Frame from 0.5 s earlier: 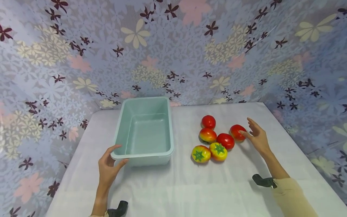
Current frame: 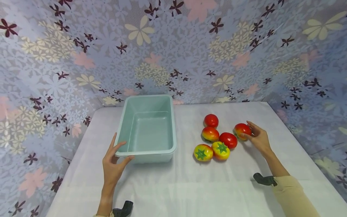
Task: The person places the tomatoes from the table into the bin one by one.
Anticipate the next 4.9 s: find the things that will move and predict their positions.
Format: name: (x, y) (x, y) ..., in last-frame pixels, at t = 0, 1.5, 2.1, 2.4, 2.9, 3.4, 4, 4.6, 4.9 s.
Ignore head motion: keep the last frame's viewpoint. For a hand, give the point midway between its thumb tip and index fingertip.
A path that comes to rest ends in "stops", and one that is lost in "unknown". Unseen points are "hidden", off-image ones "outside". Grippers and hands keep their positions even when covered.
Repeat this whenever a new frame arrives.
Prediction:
red and yellow tomato: (242, 131) (237, 119) (216, 114) (199, 111) (177, 112) (168, 116) (168, 118) (164, 143) (164, 143)
right hand: (248, 126) (243, 117) (223, 112) (207, 109) (185, 110) (175, 114) (175, 117) (176, 118) (178, 118)

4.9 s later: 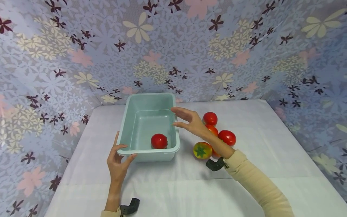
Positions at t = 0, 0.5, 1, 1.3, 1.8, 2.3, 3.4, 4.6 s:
right hand: (177, 116) (187, 117) (198, 118) (207, 119) (220, 120) (233, 122) (238, 133) (237, 135)

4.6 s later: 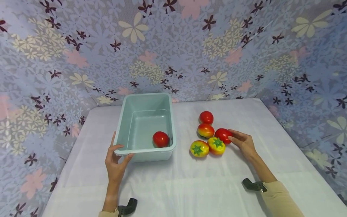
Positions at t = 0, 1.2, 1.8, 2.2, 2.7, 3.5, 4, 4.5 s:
red tomato: (223, 136) (212, 117) (191, 120) (180, 120) (167, 121) (162, 126) (157, 142) (157, 142)
right hand: (233, 133) (223, 114) (202, 115) (190, 116) (176, 117) (173, 117) (184, 119) (199, 121)

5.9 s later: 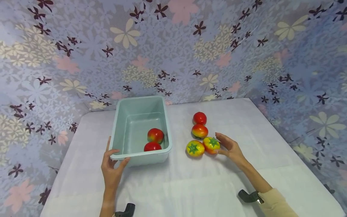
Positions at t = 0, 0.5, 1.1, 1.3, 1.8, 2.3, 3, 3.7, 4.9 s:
yellow tomato with green stem: (211, 145) (211, 145) (212, 145) (211, 145) (211, 145) (213, 145) (215, 136) (198, 119) (165, 118)
right hand: (219, 142) (219, 143) (220, 144) (220, 145) (221, 144) (221, 144) (223, 136) (207, 118) (174, 116)

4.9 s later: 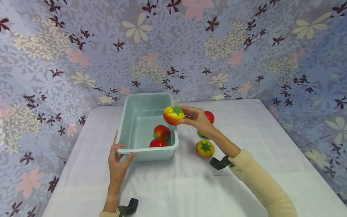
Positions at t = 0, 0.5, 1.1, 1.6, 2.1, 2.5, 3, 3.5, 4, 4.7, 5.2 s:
yellow tomato with green stem: (173, 115) (166, 118) (166, 121) (164, 137) stops
right hand: (182, 114) (176, 116) (175, 118) (177, 118) (192, 119) (208, 124) (214, 131) (216, 139) (214, 144) stops

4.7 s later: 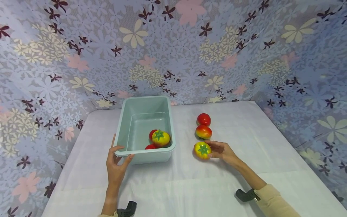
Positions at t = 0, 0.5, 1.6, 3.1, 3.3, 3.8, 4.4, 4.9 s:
yellow tomato with green stem: (202, 151) (201, 149) (188, 132) (168, 116) (166, 116) (149, 128) stops
right hand: (210, 147) (209, 146) (197, 129) (177, 113) (176, 113) (178, 112) (188, 112) (194, 113)

